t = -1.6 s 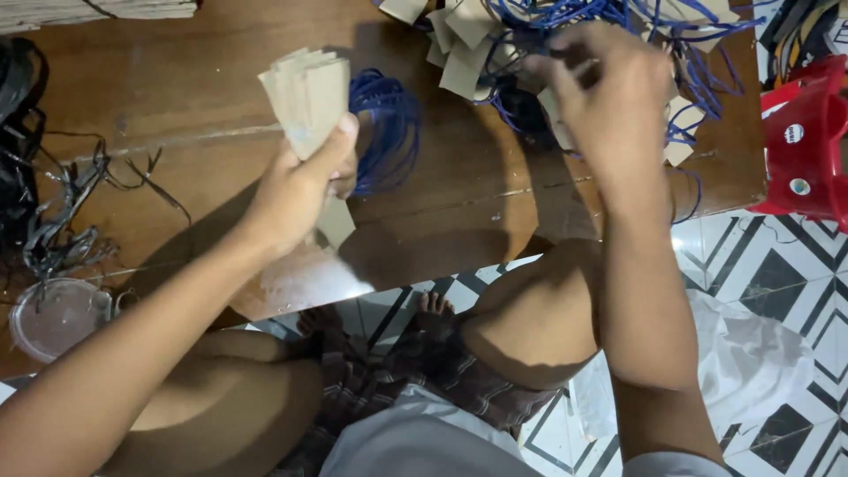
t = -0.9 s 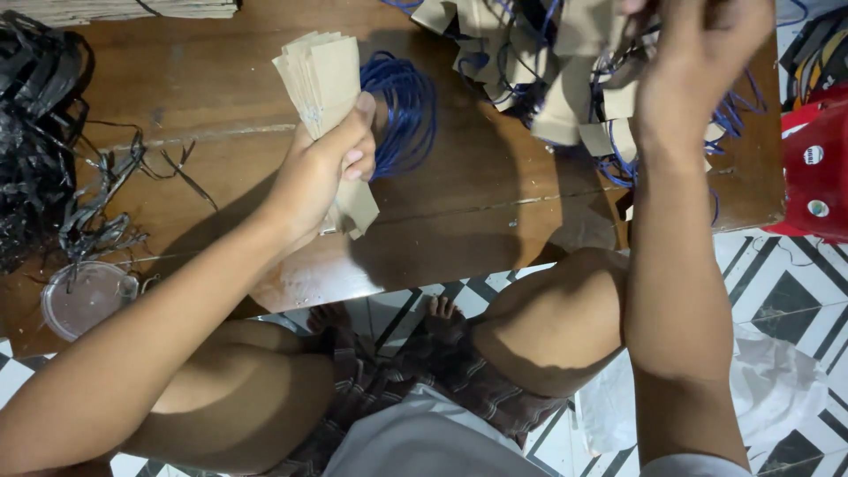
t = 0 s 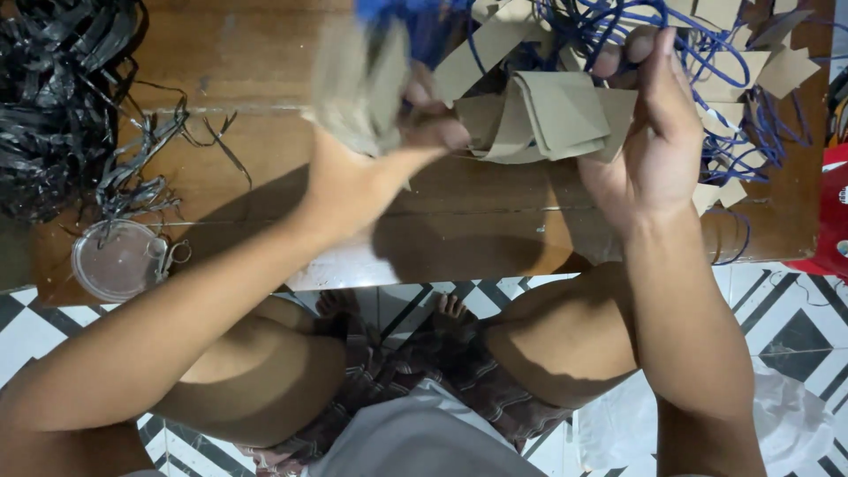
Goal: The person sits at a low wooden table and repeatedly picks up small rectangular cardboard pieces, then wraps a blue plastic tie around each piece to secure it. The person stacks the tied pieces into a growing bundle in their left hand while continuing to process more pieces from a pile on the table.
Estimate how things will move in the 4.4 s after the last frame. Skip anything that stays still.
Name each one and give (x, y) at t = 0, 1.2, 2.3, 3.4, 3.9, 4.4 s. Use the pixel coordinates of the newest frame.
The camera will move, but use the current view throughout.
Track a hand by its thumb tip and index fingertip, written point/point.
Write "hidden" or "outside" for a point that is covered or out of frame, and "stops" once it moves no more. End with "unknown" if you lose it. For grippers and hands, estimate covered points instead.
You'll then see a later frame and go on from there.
bundle of cardboard strips with blue loops: (368, 82) (379, 93) (377, 105) (391, 87) (367, 106) (370, 112)
small bunch of cardboard strips with blue ties: (554, 117) (459, 111) (447, 97) hidden hidden hidden
left hand: (457, 138)/(429, 88) (435, 111)/(426, 110) (425, 111)/(441, 107) (416, 94)/(419, 100) (377, 95)/(410, 109) (388, 111)/(410, 120)
right hand: (671, 47)/(637, 59) (525, 108)/(535, 98) (499, 145)/(498, 152) (451, 164)/(443, 182) (497, 129)/(515, 99) (538, 104)/(515, 80)

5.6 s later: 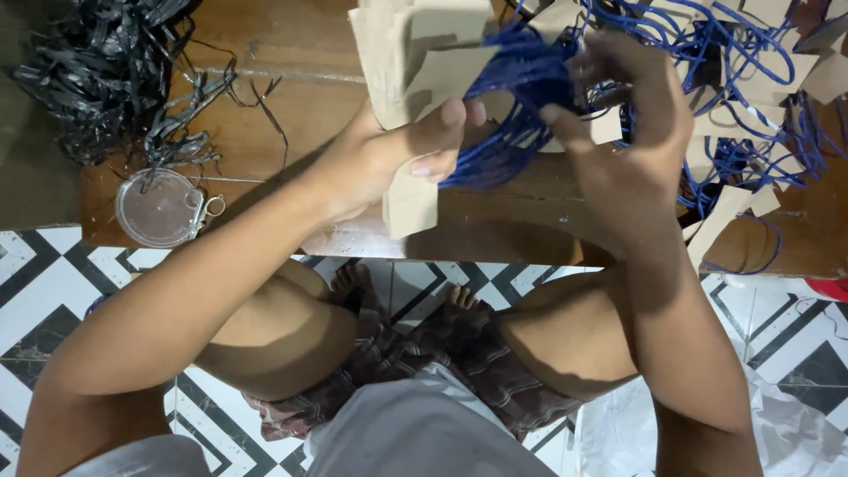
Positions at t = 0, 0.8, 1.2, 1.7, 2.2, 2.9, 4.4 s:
bundle of cardboard strips with blue loops: (427, 113) (450, 141) (450, 143) (451, 139) (441, 120) (440, 103) (489, 114)
left hand: (457, 121)/(474, 128) (472, 150)/(469, 168) (474, 166)/(468, 163) (471, 149)/(470, 151) (464, 120)/(456, 143) (459, 104)/(446, 124) (483, 141)/(506, 141)
right hand: (552, 113)/(585, 50) (562, 143)/(540, 95) (575, 132)/(551, 106) (572, 133)/(554, 108) (518, 119)/(530, 88) (521, 117)/(526, 123) (480, 130)/(500, 82)

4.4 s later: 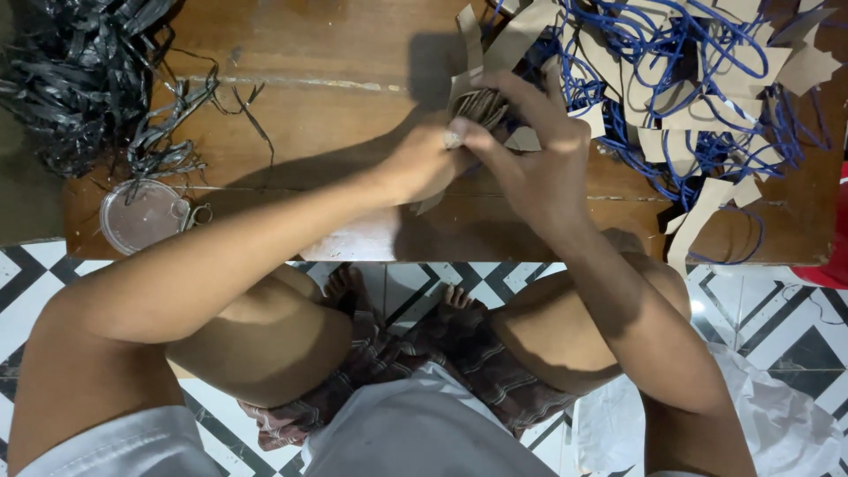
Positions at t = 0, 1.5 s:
bundle of cardboard strips with blue loops: (470, 117) (344, 63)
left hand: (466, 144)/(490, 144) (341, 3)/(360, 31)
right hand: (461, 131)/(478, 84) (494, 109)/(496, 73)

